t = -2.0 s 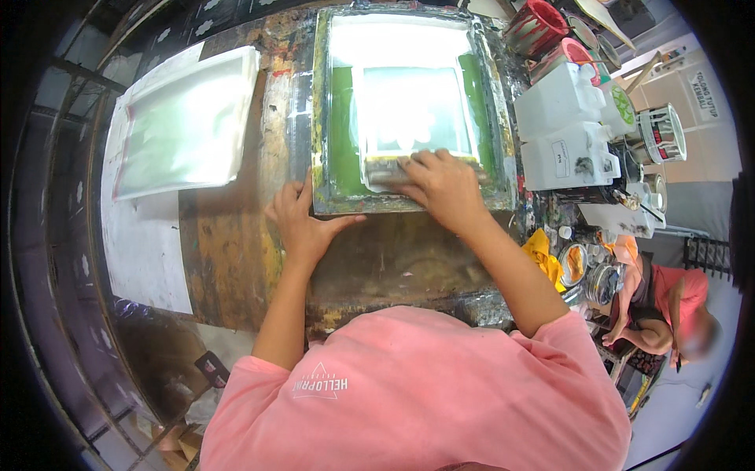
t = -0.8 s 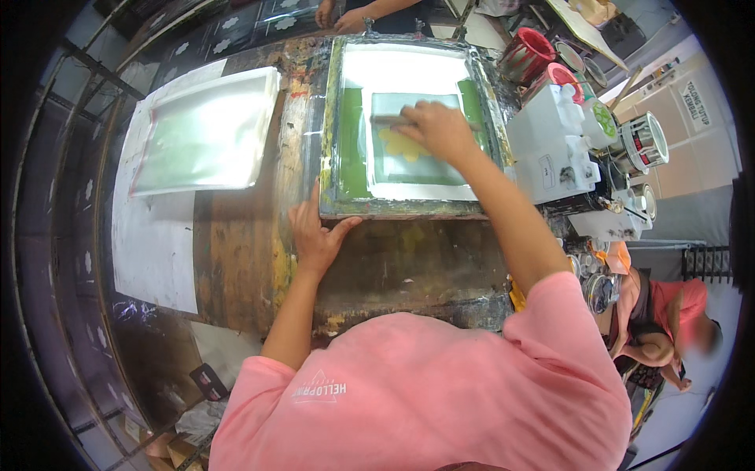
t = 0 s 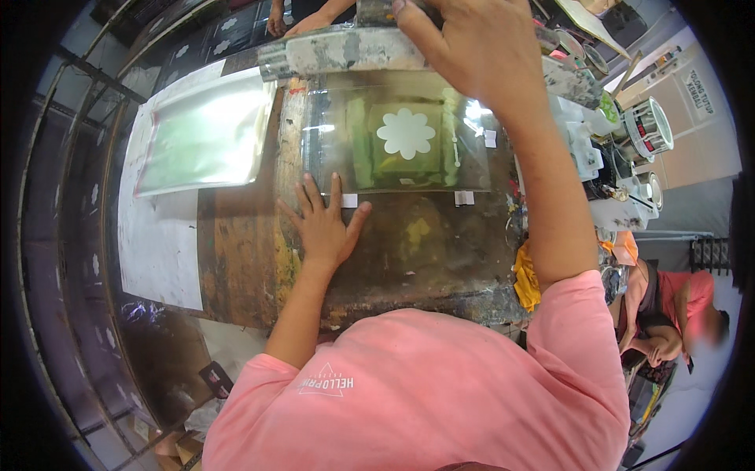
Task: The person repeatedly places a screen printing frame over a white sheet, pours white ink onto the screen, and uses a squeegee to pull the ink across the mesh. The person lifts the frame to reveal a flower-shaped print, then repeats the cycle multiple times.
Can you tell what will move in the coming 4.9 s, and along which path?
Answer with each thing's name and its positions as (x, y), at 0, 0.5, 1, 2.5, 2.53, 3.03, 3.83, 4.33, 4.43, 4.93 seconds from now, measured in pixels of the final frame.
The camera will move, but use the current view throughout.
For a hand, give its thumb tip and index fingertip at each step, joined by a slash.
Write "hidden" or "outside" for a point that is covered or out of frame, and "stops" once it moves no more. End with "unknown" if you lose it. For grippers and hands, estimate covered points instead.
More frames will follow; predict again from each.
screen printing frame: (401, 49) (403, 20) (385, 24) (409, 35) (409, 37) (412, 36) (410, 121) stops
wooden squeegee: (401, 9) outside outside hidden hidden hidden (414, 191) (407, 82) (404, 72) (419, 171)
clear plastic sheet: (399, 133) (396, 114) (234, 108) hidden hidden hidden hidden hidden hidden hidden
left hand: (365, 204)/(319, 170) (324, 137)/(298, 114) (196, 143)/(171, 128) (477, 231)/(458, 169) (477, 231)/(458, 170) (474, 220)/(454, 160) (369, 221)/(328, 182) (368, 223)/(323, 174) (369, 222)/(321, 174) (365, 213)/(318, 173)
right hand: (403, 11)/(437, 18) outside outside outside outside outside (402, 206)/(412, 188) (391, 86)/(404, 79) (389, 78)/(401, 73) (400, 178)/(417, 162)

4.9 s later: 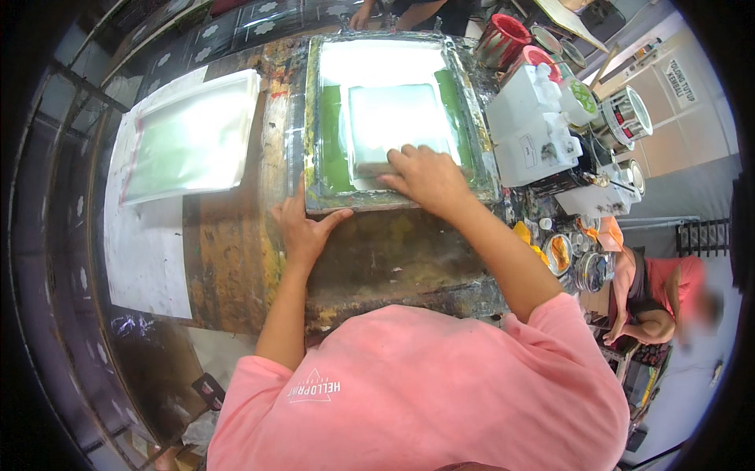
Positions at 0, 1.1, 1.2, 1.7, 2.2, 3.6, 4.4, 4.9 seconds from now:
screen printing frame: (394, 120) (399, 26) (394, 21) (371, 30) (373, 25) (391, 21) (385, 31) (379, 29)
wooden squeegee: (401, 170) hidden hidden outside outside hidden hidden hidden
clear plastic sheet: hidden (396, 126) (397, 114) (214, 110) (189, 55) hidden hidden hidden
left hand: (349, 213)/(301, 175) (343, 150)/(314, 127) (322, 130)/(296, 108) (170, 146)/(148, 136) (217, 173)/(202, 157) (455, 225)/(434, 160) (458, 223)/(438, 161) (445, 194)/(418, 147)
right hand: (383, 177)/(399, 161) outside outside outside outside outside outside outside

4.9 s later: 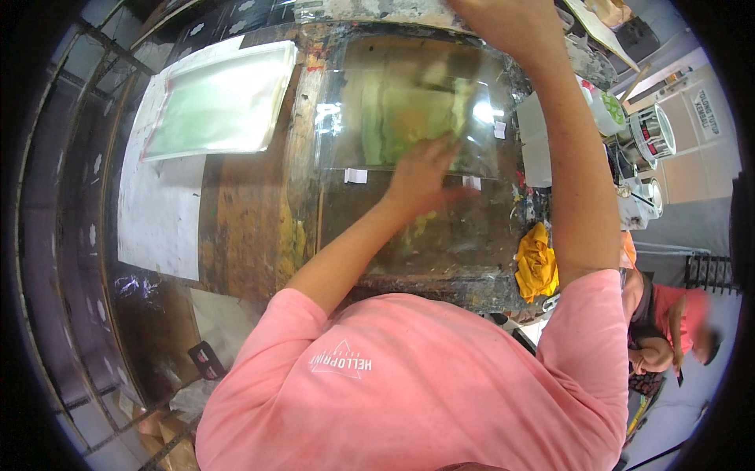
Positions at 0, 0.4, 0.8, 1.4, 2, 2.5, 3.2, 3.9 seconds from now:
screen printing frame: (425, 12) (429, 85) (427, 107) (426, 105) (431, 104) (441, 53) (445, 21) (425, 17)
wooden squeegee: hidden (437, 118) (427, 172) (422, 62) (433, 160) (451, 27) outside outside
clear plastic sheet: (408, 120) hidden hidden hidden hidden (428, 113) (414, 90) (250, 66)
left hand: (470, 183)/(448, 134) (376, 155)/(334, 119) (375, 202)/(336, 158) (374, 201)/(331, 152) (371, 186)/(329, 145) (365, 155)/(317, 119) (326, 105)/(303, 81) (216, 112)/(189, 99)
right hand: outside (423, 129)/(439, 107) (413, 184)/(424, 169) (407, 67)/(419, 61) (415, 162)/(434, 147) (434, 27)/(462, 23) outside outside

